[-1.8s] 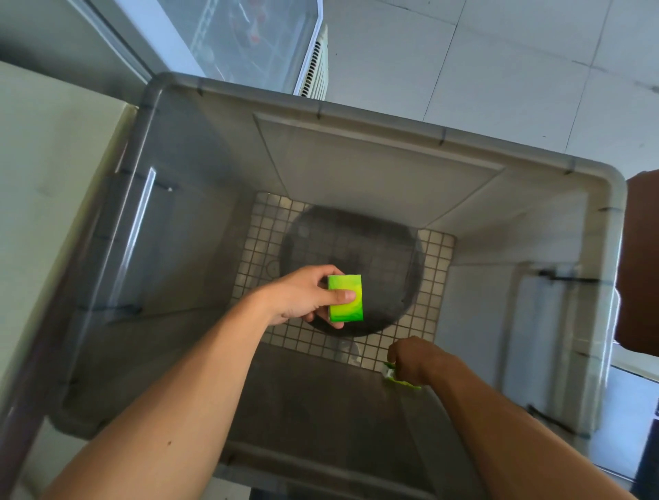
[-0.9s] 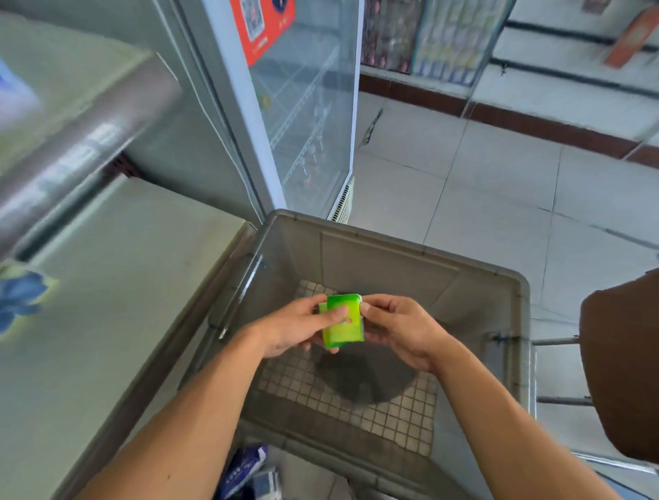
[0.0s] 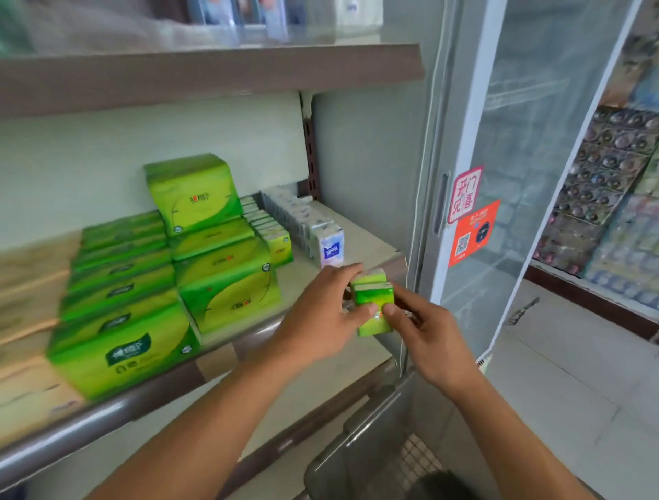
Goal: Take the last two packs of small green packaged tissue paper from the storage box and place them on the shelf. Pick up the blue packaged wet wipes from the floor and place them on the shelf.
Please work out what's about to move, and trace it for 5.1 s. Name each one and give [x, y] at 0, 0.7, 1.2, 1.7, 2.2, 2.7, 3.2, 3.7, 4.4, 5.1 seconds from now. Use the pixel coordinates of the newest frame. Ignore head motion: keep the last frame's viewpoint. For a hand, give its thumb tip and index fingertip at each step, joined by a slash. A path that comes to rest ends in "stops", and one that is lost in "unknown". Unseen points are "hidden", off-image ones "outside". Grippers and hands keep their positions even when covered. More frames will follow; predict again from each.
small green tissue pack: [374, 308] [310, 263] [296, 263] [294, 264] stops
left hand: [374, 307]/[363, 266] [306, 255]/[300, 223] [287, 254]/[288, 231] [289, 254]/[287, 234] [286, 252]/[281, 227] [279, 248]/[282, 233] [302, 238]/[288, 219] [213, 313]/[202, 278] outside outside
right hand: [387, 306]/[376, 281] [338, 256]/[342, 223] [336, 246]/[341, 217] [319, 259]/[320, 231] [301, 262]/[304, 241] [299, 263]/[302, 240] [310, 256]/[315, 223] [306, 304]/[312, 256] outside/[103, 428] outside

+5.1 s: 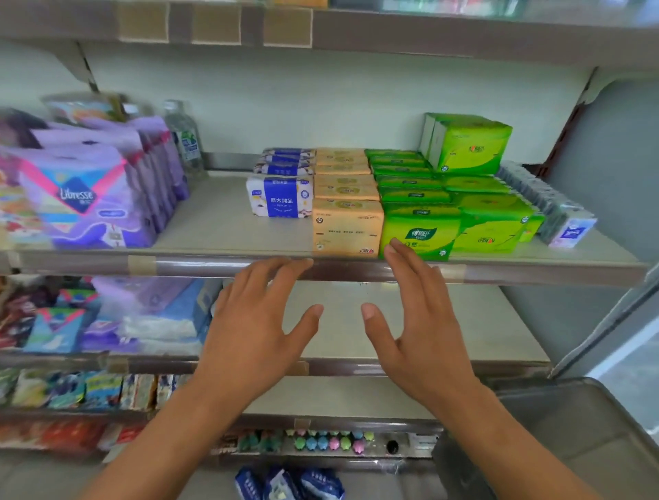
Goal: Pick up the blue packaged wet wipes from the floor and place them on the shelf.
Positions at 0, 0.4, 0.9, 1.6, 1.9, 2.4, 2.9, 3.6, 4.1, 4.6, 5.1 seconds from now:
blue wet wipes pack: [281, 487] [281, 487] [281, 487] [281, 487] [281, 487] [281, 487] [281, 487] [281, 487] outside outside outside
left hand: [312, 306]/[302, 261] [217, 326]/[221, 275] [201, 429]/[196, 383] outside/[247, 473] outside/[272, 473] outside outside [268, 494]/[260, 480] outside/[274, 475] outside/[275, 495] outside/[279, 481]
right hand: [366, 301]/[388, 245] [282, 323]/[310, 265] [250, 421]/[269, 369] [271, 496]/[287, 463] [287, 498]/[299, 471] outside outside outside/[311, 491] outside outside outside/[308, 493]

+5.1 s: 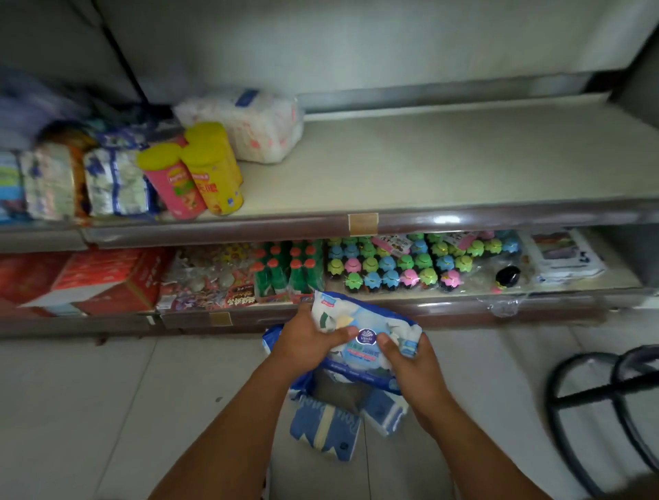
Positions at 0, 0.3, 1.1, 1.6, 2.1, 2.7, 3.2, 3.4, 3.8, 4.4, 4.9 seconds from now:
blue wet wipes pack: [364, 341] [427, 292] outside outside outside outside outside outside stops
left hand: [360, 329]/[332, 313] [422, 270]/[365, 251] unknown
right hand: [380, 334]/[390, 326] [465, 277]/[475, 258] unknown

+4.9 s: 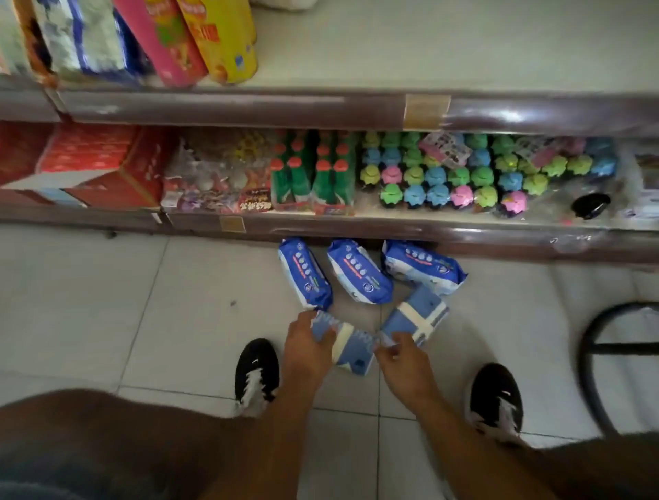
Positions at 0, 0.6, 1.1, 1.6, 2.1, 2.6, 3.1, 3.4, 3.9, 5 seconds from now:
blue tissue pack with cream bow print: [343, 342] [347, 344] [364, 329] outside hidden hidden hidden hidden hidden hidden
left hand: [333, 327]/[316, 319] [329, 328]/[318, 324] [357, 305]/[339, 298] [598, 208]/[454, 125] unknown
right hand: [377, 346]/[388, 339] [363, 351]/[364, 345] [370, 326]/[394, 306] [613, 222]/[617, 175] unknown

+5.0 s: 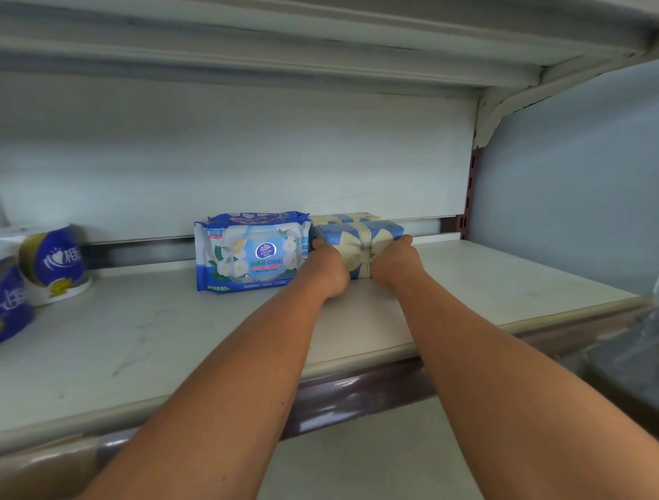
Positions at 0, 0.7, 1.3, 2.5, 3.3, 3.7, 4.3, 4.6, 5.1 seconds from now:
blue wet wipes pack: hidden hidden hidden outside outside outside hidden hidden [164, 339]
left hand: [333, 267]/[308, 239] [340, 241]/[312, 231] outside/[129, 488] outside outside outside unknown
right hand: [382, 264]/[406, 243] [378, 240]/[410, 226] outside/[257, 473] outside outside outside unknown

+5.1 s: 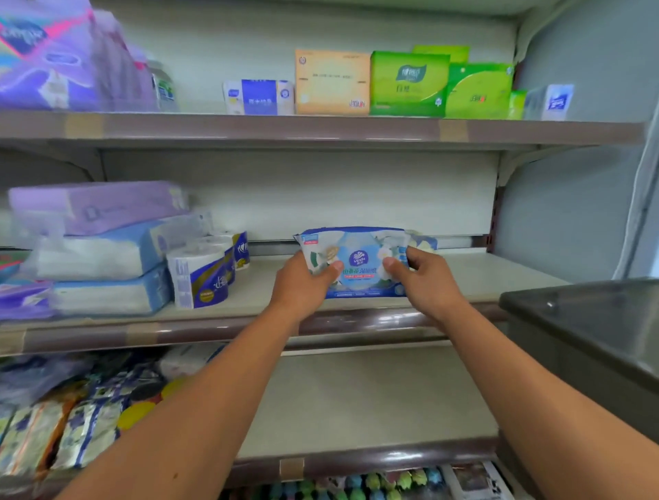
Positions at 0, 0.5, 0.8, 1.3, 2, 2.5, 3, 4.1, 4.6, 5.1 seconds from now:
left hand: [338, 260]/[332, 255] [338, 270]/[331, 260] [338, 266]/[327, 257] [339, 263]/[324, 256] [323, 256]/[313, 254] [286, 381]/[281, 367] outside outside outside outside
right hand: [387, 257]/[383, 263] [375, 267]/[389, 278] [373, 259]/[384, 267] [371, 257]/[379, 260] [360, 255]/[368, 248] [304, 393]/[309, 372] outside outside outside outside

